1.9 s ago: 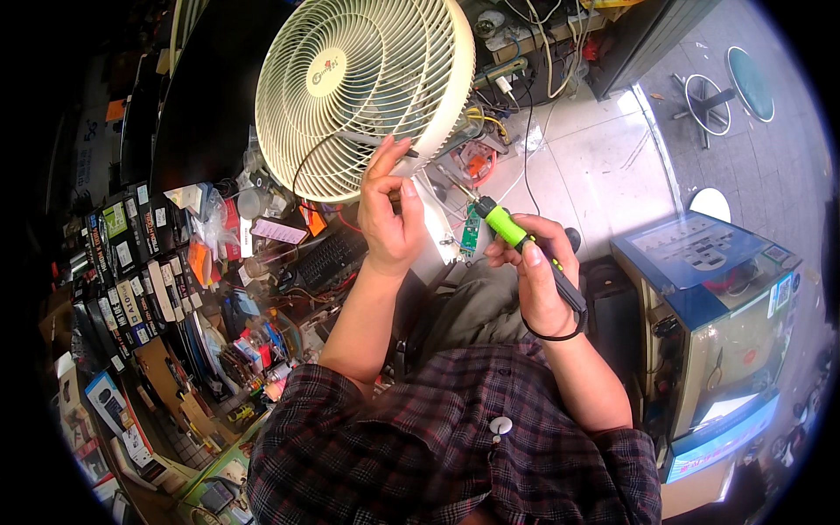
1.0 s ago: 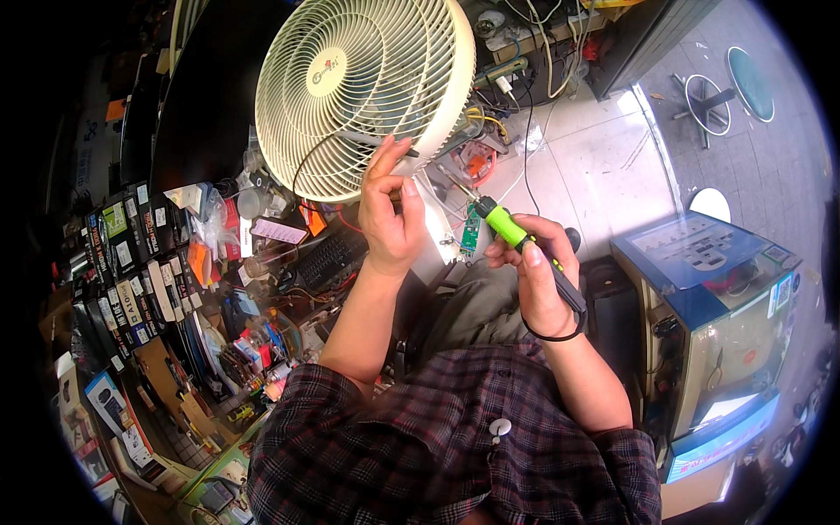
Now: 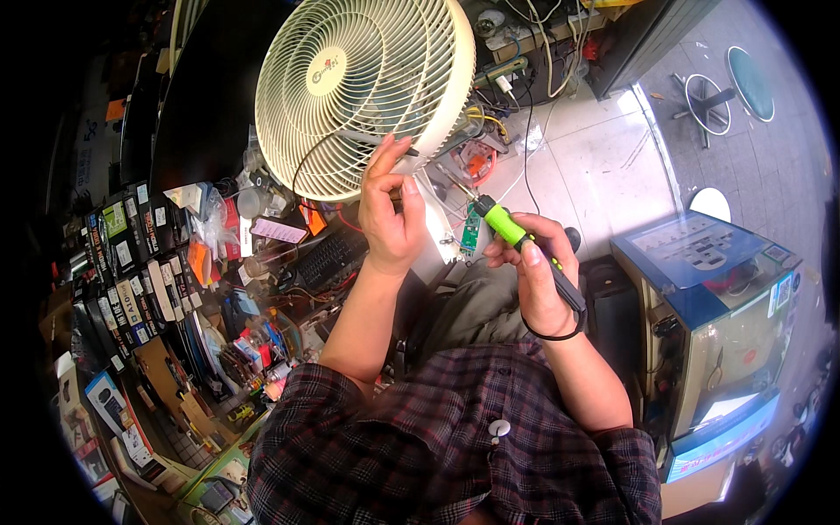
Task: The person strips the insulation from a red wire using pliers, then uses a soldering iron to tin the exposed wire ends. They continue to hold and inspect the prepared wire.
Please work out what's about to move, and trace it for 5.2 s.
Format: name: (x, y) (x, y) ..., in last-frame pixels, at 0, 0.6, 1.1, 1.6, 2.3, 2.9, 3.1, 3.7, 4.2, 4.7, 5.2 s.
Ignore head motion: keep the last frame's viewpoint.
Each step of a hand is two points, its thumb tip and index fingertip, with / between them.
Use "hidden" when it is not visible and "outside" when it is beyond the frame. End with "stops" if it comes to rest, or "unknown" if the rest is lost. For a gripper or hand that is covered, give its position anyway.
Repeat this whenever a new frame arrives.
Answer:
green and black soldering iron: (512, 231) (512, 230) (512, 230) (511, 231) (512, 231) (512, 231) (512, 231) (518, 232) (632, 296) (695, 382) (702, 400)
right hand: (524, 247)/(511, 216) (524, 246)/(512, 214) (524, 247)/(512, 216) (524, 246)/(512, 216) (524, 248)/(512, 215) (524, 248)/(512, 215) (523, 248)/(512, 215) (534, 248)/(521, 214) (624, 315)/(636, 277) (673, 377)/(696, 381) (684, 411)/(702, 400)

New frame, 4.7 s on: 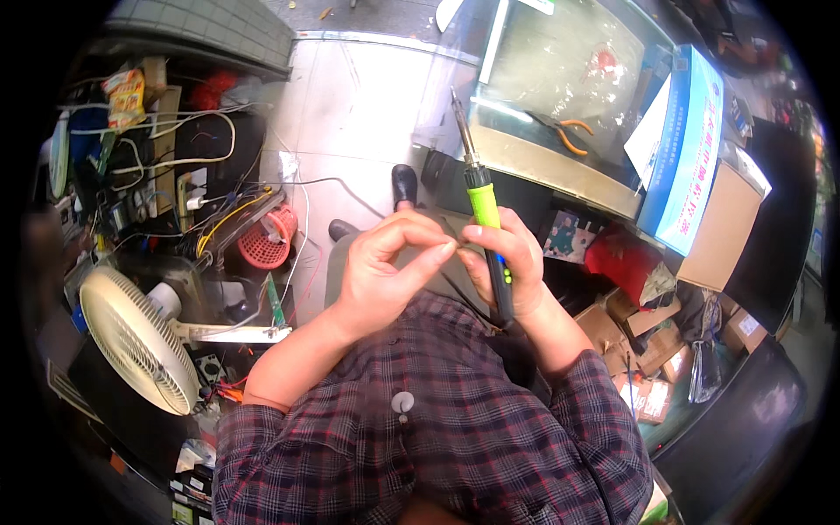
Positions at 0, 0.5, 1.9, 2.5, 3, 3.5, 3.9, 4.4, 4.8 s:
green and black soldering iron: (487, 217) (575, 186) (573, 182) (563, 196) stops
left hand: (442, 254)/(443, 248) (472, 169)/(476, 162) (465, 109)/(464, 98) (475, 123)/(473, 109) stops
right hand: (454, 246)/(467, 227) (562, 225)/(577, 184) (575, 187)/(569, 166) (562, 199)/(562, 182) stops

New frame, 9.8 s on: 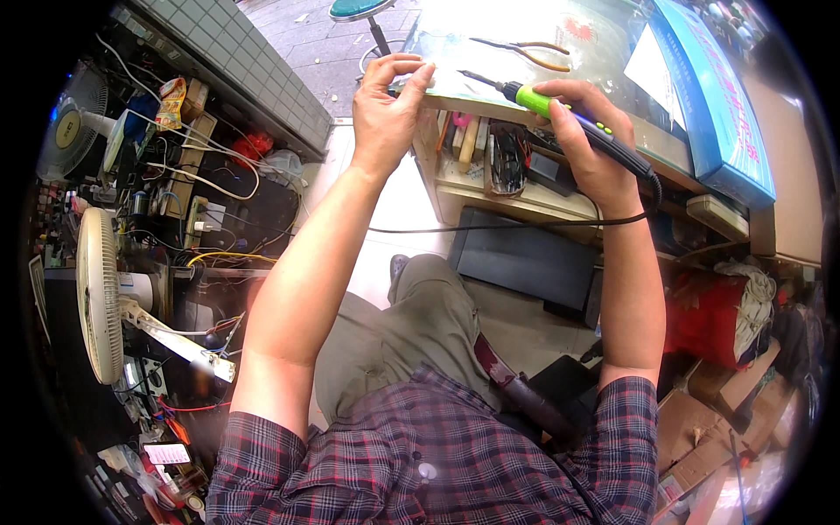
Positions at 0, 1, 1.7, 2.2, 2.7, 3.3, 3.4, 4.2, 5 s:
green and black soldering iron: (549, 108) (550, 109) (551, 106) (552, 105) (552, 106) (553, 105) (553, 106) (556, 104) (573, 89)
left hand: (431, 70)/(427, 70) (435, 72)/(431, 71) (440, 70)/(430, 69) (440, 71)/(432, 68) (441, 71)/(433, 68) (444, 71)/(434, 68) (444, 71)/(434, 68) (440, 59)/(430, 54) (464, 71)/(454, 52)
right hand: (553, 108)/(539, 91) (554, 108)/(540, 91) (554, 105)/(541, 92) (555, 103)/(543, 89) (556, 103)/(544, 88) (556, 102)/(544, 87) (556, 102)/(544, 87) (560, 99)/(547, 84) (593, 83)/(565, 73)

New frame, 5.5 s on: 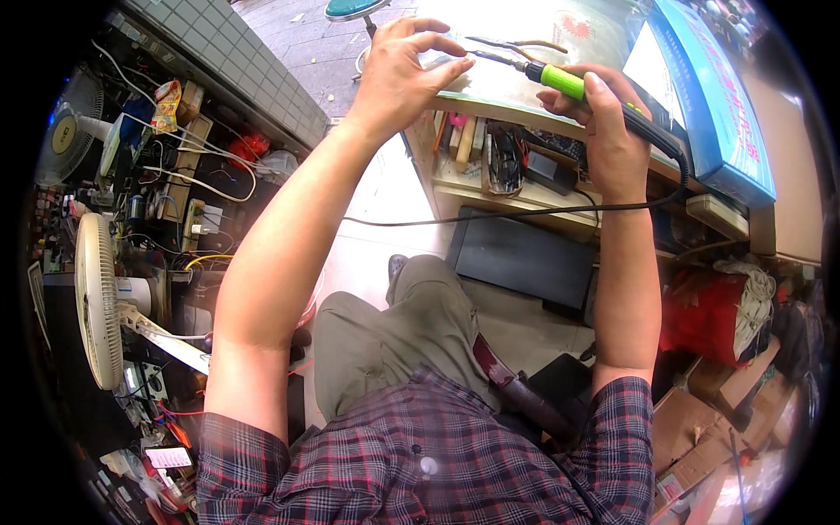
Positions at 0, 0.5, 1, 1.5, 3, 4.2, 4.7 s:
green and black soldering iron: (571, 87) (569, 87) (566, 88) (564, 87) (564, 113) (432, 215) (560, 148)
left hand: (468, 68)/(457, 56) (460, 66)/(453, 59) (465, 67)/(452, 57) (464, 68)/(451, 60) (364, 231)/(349, 221) (72, 316)/(65, 301) (290, 329)/(299, 302)
right hand: (595, 78)/(562, 69) (588, 79)/(560, 69) (585, 78)/(558, 70) (585, 78)/(557, 70) (570, 120)/(565, 91) (441, 215)/(424, 183) (570, 150)/(558, 121)

